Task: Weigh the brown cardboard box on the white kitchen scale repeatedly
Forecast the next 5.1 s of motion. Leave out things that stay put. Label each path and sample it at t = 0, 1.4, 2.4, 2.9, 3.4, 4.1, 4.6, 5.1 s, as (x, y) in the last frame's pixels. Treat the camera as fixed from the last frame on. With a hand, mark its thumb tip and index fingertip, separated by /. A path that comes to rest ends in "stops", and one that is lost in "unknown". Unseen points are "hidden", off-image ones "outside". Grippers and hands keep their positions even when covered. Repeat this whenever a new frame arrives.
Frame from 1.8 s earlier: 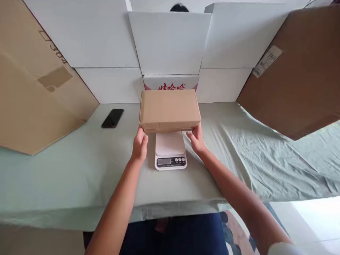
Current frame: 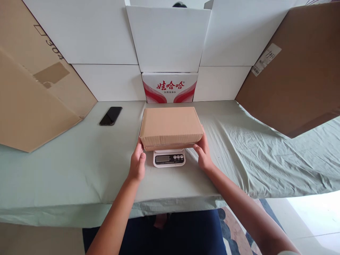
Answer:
small brown cardboard box: (171, 127) (167, 112) (167, 112) (167, 112) (167, 109) (169, 127) stops
left hand: (143, 152)/(144, 134) (130, 117)/(133, 114) (143, 120)/(147, 115) unknown
right hand: (194, 144)/(199, 125) (191, 116)/(197, 109) (189, 118)/(191, 111) (185, 120)/(185, 111) (182, 120)/(183, 107) (188, 145)/(191, 127) stops

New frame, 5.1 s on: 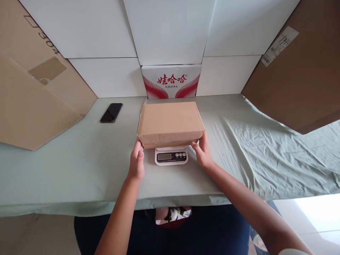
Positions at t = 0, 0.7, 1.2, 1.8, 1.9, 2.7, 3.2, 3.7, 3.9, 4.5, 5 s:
left hand: (140, 150)/(146, 134) (140, 150)/(145, 134) (140, 150)/(144, 133) (140, 150)/(146, 134) (140, 150)/(146, 134) (138, 150)/(145, 134) (139, 149)/(146, 134) (138, 148)/(143, 133) (137, 147)/(142, 133) (132, 143)/(141, 132) (136, 143)/(143, 135)
right hand: (192, 141)/(193, 126) (193, 141)/(194, 126) (193, 141)/(194, 128) (193, 140)/(195, 126) (193, 140)/(195, 126) (193, 139)/(194, 126) (193, 138)/(194, 126) (196, 138)/(198, 122) (197, 137)/(200, 121) (207, 135)/(203, 125) (205, 133)/(200, 128)

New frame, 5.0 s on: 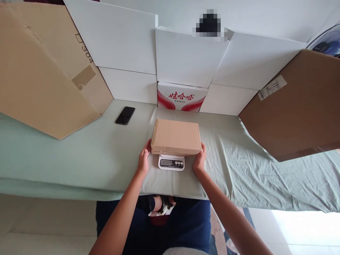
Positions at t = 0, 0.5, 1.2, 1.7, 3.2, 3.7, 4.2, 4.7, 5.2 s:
small brown cardboard box: (176, 137) (177, 137) (176, 135) (176, 135) (176, 137) (176, 136) (178, 137) (175, 121) (177, 117)
left hand: (145, 149)/(150, 140) (148, 147)/(153, 140) (146, 147)/(152, 139) (147, 146)/(152, 138) (150, 149)/(156, 141) (152, 151)/(158, 143) (143, 143)/(150, 135) (149, 127)/(157, 121) (157, 123)/(158, 116)
right hand: (200, 149)/(197, 143) (201, 148)/(197, 144) (201, 146)/(196, 146) (199, 146)/(195, 148) (198, 146)/(194, 146) (198, 147)/(193, 147) (201, 152)/(195, 144) (192, 131)/(194, 120) (190, 130)/(193, 119)

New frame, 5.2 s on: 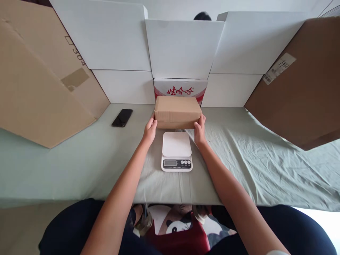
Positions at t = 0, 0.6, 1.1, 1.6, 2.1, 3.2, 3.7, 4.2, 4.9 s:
small brown cardboard box: (178, 112) (176, 116) (176, 115) (182, 116) (180, 132) (180, 132) (180, 132) (180, 133) (179, 110)
left hand: (157, 119)/(157, 113) (156, 124)/(157, 118) (158, 125)/(160, 122) (156, 131)/(160, 126) (152, 152)/(157, 144) (153, 148)/(156, 142) (151, 149)/(154, 137) (151, 150)/(151, 137) (155, 118)/(158, 114)
right hand: (194, 122)/(196, 111) (191, 124)/(192, 116) (189, 125)/(190, 115) (198, 138)/(205, 122) (197, 149)/(202, 134) (198, 148)/(204, 132) (206, 148)/(212, 131) (203, 147)/(202, 134) (194, 123)/(197, 111)

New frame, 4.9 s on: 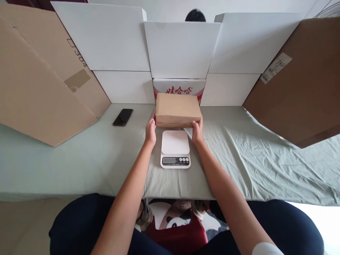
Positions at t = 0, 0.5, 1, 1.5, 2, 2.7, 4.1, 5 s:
small brown cardboard box: (178, 110) (175, 116) (175, 116) (175, 116) (175, 116) (175, 116) (175, 125) (177, 131)
left hand: (154, 118)/(158, 114) (145, 122)/(147, 116) (145, 121)/(149, 115) (145, 120)/(150, 115) (147, 120)/(152, 116) (152, 120)/(156, 118) (147, 146)/(152, 133) (145, 149)/(149, 134)
right hand: (193, 122)/(195, 110) (195, 122)/(198, 115) (196, 122)/(197, 115) (196, 122)/(199, 115) (195, 122)/(198, 115) (190, 122)/(190, 116) (196, 140)/(203, 124) (201, 142)/(207, 128)

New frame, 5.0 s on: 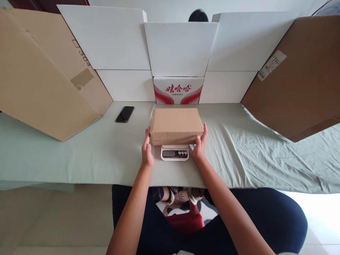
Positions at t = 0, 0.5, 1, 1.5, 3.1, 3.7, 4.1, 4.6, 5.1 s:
small brown cardboard box: (176, 126) (177, 127) (175, 120) (175, 111) (175, 123) (177, 126) (179, 127) (177, 126) (172, 103)
left hand: (147, 142)/(150, 129) (142, 142)/(146, 128) (148, 130)/(152, 124) (153, 114)/(157, 116) (147, 145)/(151, 132) (148, 146)/(152, 133) (148, 147)/(152, 134) (146, 147)/(151, 134) (151, 114)/(156, 111)
right hand: (198, 136)/(204, 123) (206, 135)/(208, 124) (195, 128)/(198, 115) (190, 114)/(192, 106) unknown

